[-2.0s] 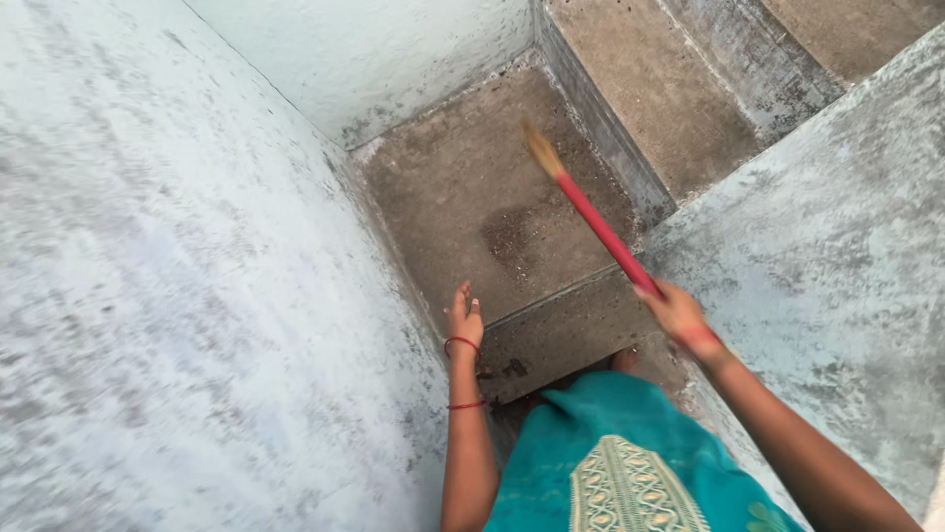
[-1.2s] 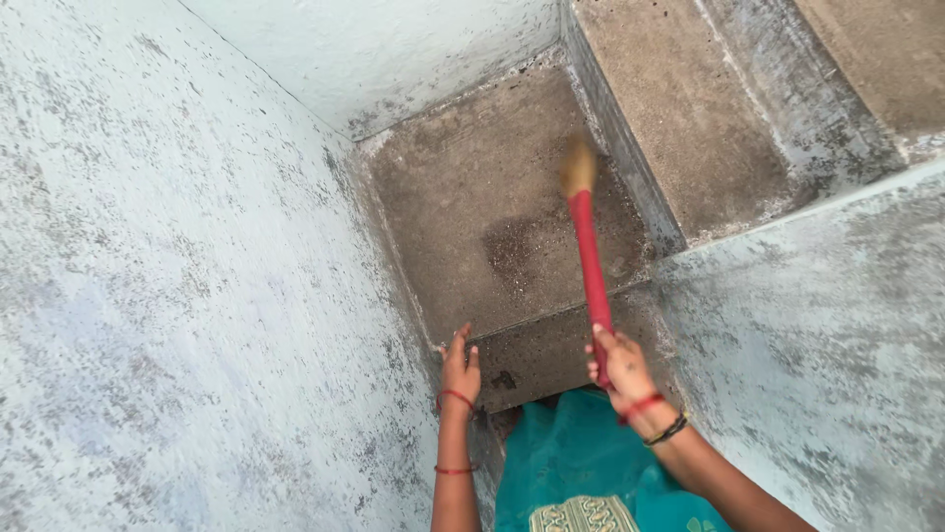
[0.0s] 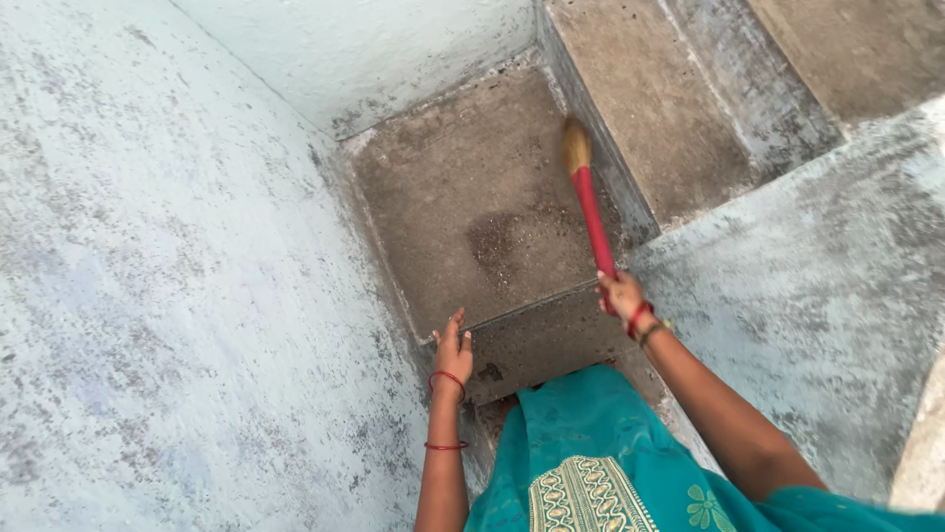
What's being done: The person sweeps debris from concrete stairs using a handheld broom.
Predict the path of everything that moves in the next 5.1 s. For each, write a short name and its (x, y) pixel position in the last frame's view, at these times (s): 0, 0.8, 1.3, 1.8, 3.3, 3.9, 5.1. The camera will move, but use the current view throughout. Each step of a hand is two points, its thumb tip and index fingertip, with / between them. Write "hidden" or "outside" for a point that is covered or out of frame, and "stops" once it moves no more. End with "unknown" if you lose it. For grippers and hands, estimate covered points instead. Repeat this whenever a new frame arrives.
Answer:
red-handled grass broom: (591, 210) (597, 252) (601, 322) (591, 350) (640, 361) (641, 326) (626, 260)
left hand: (466, 333)/(460, 308) (464, 332)/(464, 305) (464, 331)/(467, 306) (470, 327)/(475, 301) (517, 317)/(521, 293) (516, 322)/(519, 298) (520, 330)/(521, 302)
right hand: (599, 272)/(599, 282) (605, 298)/(600, 308) (591, 363)/(587, 371) (594, 407)/(587, 414) (678, 465)/(687, 428) (665, 408)/(665, 388) (635, 340)/(651, 315)

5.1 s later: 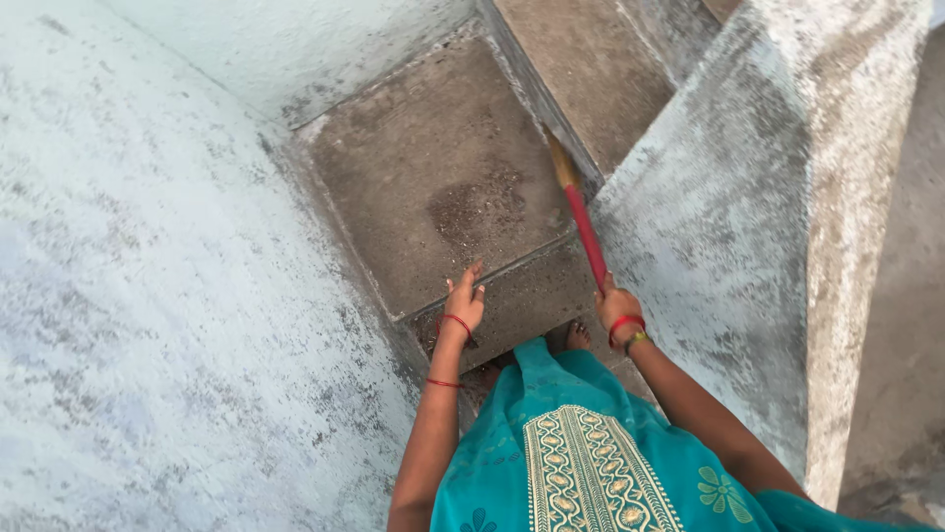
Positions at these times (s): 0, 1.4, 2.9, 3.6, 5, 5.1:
red-handled grass broom: (580, 216) (559, 212) (573, 385) (576, 301) (568, 203) (567, 174)
left hand: (480, 290)/(479, 263) (475, 300)/(467, 275) (454, 311)/(453, 285) (458, 306)/(460, 284) (474, 310)/(470, 290) (476, 310)/(472, 288)
right hand: (595, 292)/(609, 267) (616, 276)/(605, 247) (666, 429)/(645, 397) (600, 394)/(612, 370) (593, 278)/(605, 252) (585, 239)/(596, 222)

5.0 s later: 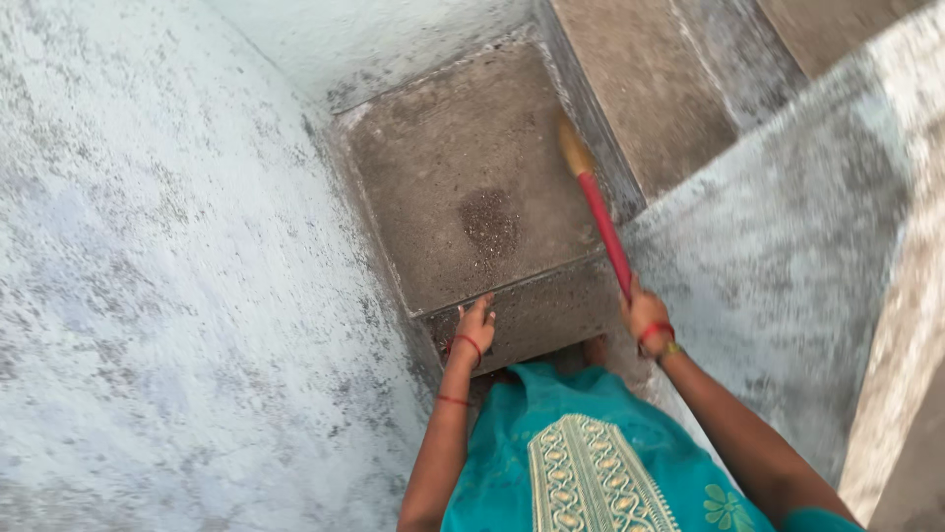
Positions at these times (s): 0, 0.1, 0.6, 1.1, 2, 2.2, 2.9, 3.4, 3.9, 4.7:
red-handled grass broom: (600, 214) (601, 185) (585, 130) (526, 206) (534, 120) (538, 63) (480, 94) (540, 70) (401, 125) (395, 101)
left hand: (493, 313)/(492, 293) (496, 314)/(493, 291) (505, 309)/(495, 287) (508, 307)/(496, 290) (499, 299)/(489, 280) (496, 297)/(487, 279) (486, 299)/(477, 280) (480, 304)/(471, 287) (477, 311)/(468, 294) (466, 320)/(454, 305)
right hand: (618, 292)/(632, 268) (613, 253)/(625, 237) (600, 197)/(610, 180) (603, 273)/(598, 245) (585, 185)/(588, 176) (553, 114)/(566, 110) (523, 130)/(529, 128) (559, 132)/(566, 116) (462, 154)/(457, 137) (443, 102)/(438, 97)

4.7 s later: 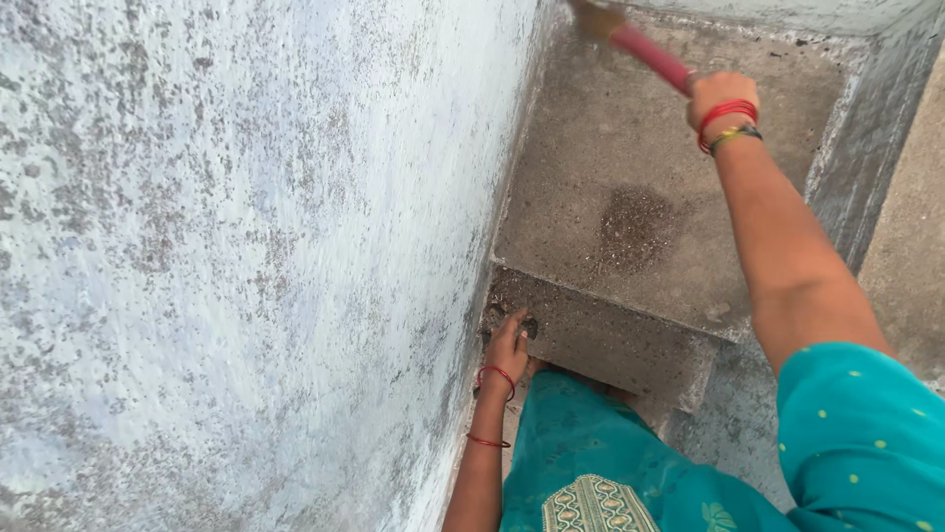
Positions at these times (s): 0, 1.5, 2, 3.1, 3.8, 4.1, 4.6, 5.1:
red-handled grass broom: (644, 49) (776, 141) (632, 307) (673, 344) (678, 335) (618, 439) (803, 375) (684, 394)
left hand: (524, 334)/(524, 310) (521, 374)/(521, 349) (523, 381)/(524, 356) (541, 377)/(539, 354) (510, 347)/(522, 326) (510, 345)/(523, 324) (509, 341)/(523, 321) (524, 348)/(536, 326)
right hand: (694, 96)/(692, 84) (808, 231)/(831, 212) (743, 394)/(725, 356) (750, 466)/(759, 432) (718, 445)/(728, 413) outside/(693, 519) (778, 489)/(805, 471) outside/(729, 519)

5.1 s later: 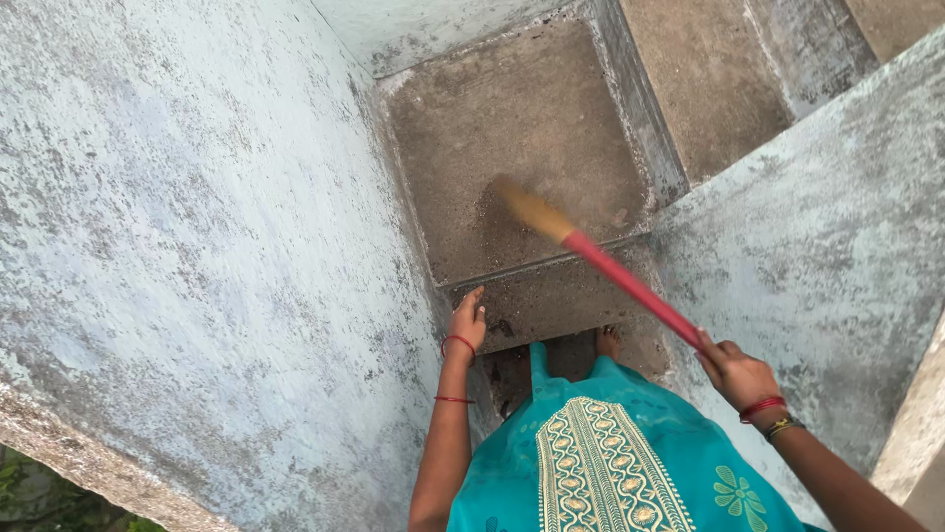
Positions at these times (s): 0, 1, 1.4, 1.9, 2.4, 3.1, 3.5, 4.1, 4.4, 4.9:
red-handled grass broom: (607, 266) (622, 93) (533, 217) (554, 65) (522, 165) (440, 111) (442, 93) (480, 87) (454, 95) (548, 219)
left hand: (482, 308)/(481, 287) (495, 306)/(491, 285) (493, 303)/(487, 283) (490, 309)/(483, 290) (486, 315)/(478, 298) (483, 323)/(476, 306) (481, 319)/(475, 303) (472, 331)/(462, 314) (473, 336)/(462, 319) (459, 369)/(452, 349)
right hand: (698, 358)/(695, 328) (630, 162)/(651, 130) (627, 243)/(611, 223) (581, 110)/(587, 108) (627, 188)/(606, 163) (496, 134)/(491, 127) (490, 105)/(491, 98) (549, 113)/(545, 89) (502, 102)/(507, 94) (643, 217)/(632, 194)

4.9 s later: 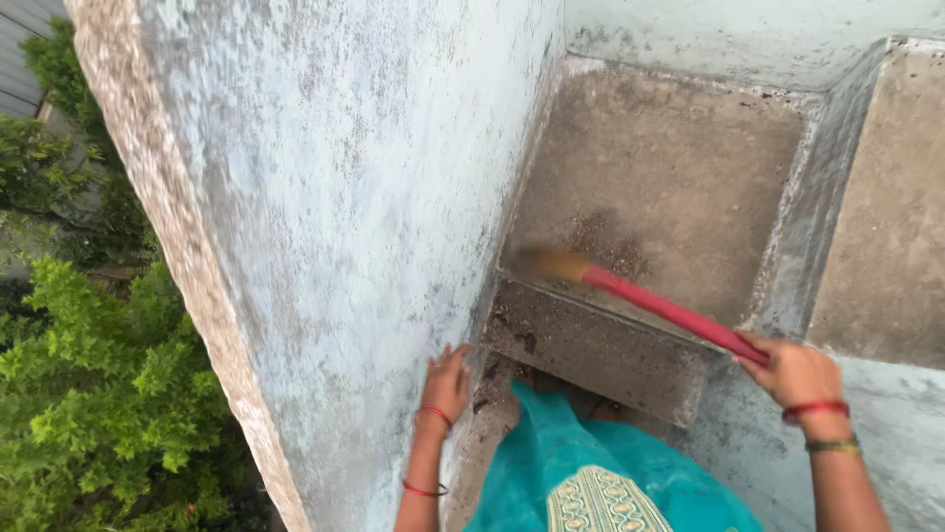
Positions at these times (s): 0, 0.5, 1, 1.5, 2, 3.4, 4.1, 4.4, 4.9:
red-handled grass broom: (638, 296) (658, 122) (620, 362) (619, 258) (569, 397) (535, 344) (571, 375) (602, 457) (539, 311)
left hand: (466, 370)/(472, 348) (377, 390)/(388, 376) (329, 438)/(264, 469) (324, 413)/(252, 438) (437, 452)/(435, 440) (479, 466)/(489, 447) (477, 459)/(487, 440) (480, 448)/(487, 429) (484, 449)/(493, 430)
right hand: (734, 360)/(738, 330) (685, 182)/(698, 172) (710, 422)/(709, 397) (656, 339)/(677, 316) (628, 454)/(622, 421) (545, 443)/(560, 431) (563, 469)/(562, 473) outside (540, 384)/(549, 374)

